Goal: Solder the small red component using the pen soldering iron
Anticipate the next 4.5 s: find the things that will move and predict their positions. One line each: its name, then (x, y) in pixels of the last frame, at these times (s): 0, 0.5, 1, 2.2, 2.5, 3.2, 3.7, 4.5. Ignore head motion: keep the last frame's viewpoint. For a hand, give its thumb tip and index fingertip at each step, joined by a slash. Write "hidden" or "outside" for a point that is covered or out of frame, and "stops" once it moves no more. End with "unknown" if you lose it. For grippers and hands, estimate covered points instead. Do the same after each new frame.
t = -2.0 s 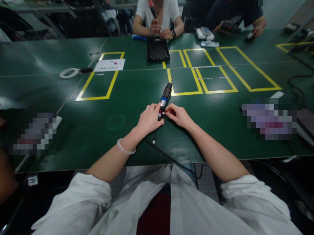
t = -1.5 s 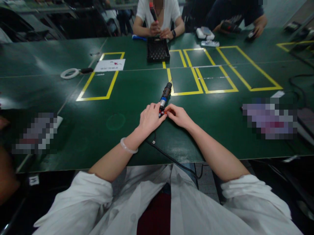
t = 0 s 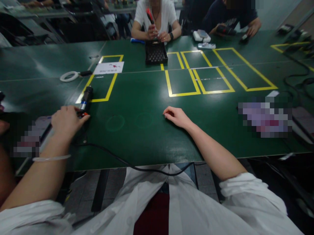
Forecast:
small red component: hidden (115, 106) (162, 115) stops
left hand: (90, 114)/(78, 111) (114, 104)/(113, 103) (163, 116)/(165, 105) (161, 115)/(160, 116) (161, 116)/(160, 116) (161, 116)/(160, 115) (161, 119)/(160, 115) (161, 119)/(160, 116)

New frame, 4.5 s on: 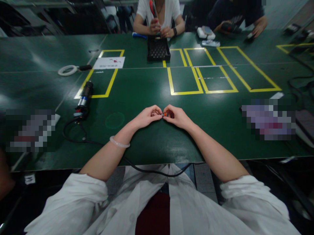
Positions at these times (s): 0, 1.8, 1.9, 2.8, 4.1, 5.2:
black and blue corded pen tool: (84, 100) (100, 96) (110, 96) (160, 100) (161, 99) (158, 99)
left hand: (163, 118)/(161, 115) (106, 109)/(99, 105) (115, 110)/(108, 105) (162, 120)/(160, 107) (162, 115)/(159, 101) (152, 115)/(150, 100)

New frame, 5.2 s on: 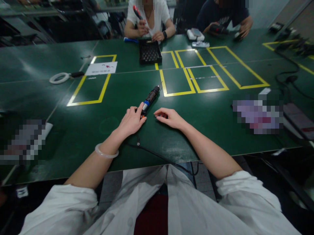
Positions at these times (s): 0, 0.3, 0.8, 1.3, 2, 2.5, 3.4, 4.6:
black and blue corded pen tool: (149, 102) (136, 103) (87, 103) (72, 102) (73, 101) (74, 101) (70, 104) (70, 104)
small red component: hidden hidden hidden hidden hidden hidden (94, 107) (155, 116)
left hand: (145, 117)/(142, 103) (131, 118)/(127, 108) (92, 118)/(80, 112) (81, 115)/(76, 116) (78, 114)/(69, 114) (74, 114)/(67, 114) (88, 103)/(88, 102) (155, 115)/(154, 115)

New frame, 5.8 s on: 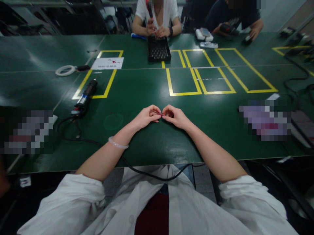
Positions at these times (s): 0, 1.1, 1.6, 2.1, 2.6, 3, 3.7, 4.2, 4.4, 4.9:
black and blue corded pen tool: (86, 98) (86, 98) (86, 98) (86, 98) (86, 98) (86, 98) (87, 98) (116, 97) (139, 97) (167, 99)
left hand: (162, 117)/(160, 113) (160, 117)/(160, 113) (161, 117)/(160, 113) (160, 118)/(160, 114) (161, 117)/(160, 113) (129, 107)/(128, 102) (90, 113)/(84, 109) unknown

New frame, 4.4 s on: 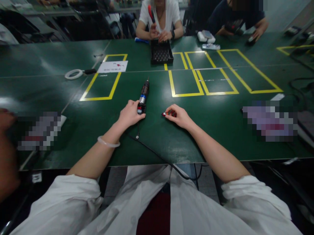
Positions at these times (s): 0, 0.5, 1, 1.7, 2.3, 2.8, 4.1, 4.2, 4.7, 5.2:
black and blue corded pen tool: (143, 97) (167, 100) (165, 100) (165, 99) (166, 99) (162, 98) (87, 96) stops
small red component: (164, 115) (168, 114) (165, 113) (164, 112) (164, 112) (158, 112) hidden hidden hidden hidden
left hand: (145, 115)/(140, 103) (164, 118)/(163, 105) (163, 117)/(162, 104) (163, 117)/(162, 104) (166, 114)/(162, 103) (161, 114)/(157, 101) (91, 108)/(81, 104) (91, 108)/(80, 103) (87, 105)/(78, 106) (156, 105)/(158, 102)

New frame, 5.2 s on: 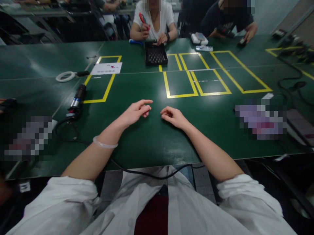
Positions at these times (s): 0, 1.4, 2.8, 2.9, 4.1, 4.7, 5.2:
left hand: (150, 107)/(152, 104) (159, 118)/(158, 115) (158, 119)/(158, 115) (158, 119)/(158, 115) (113, 106)/(108, 100) unknown

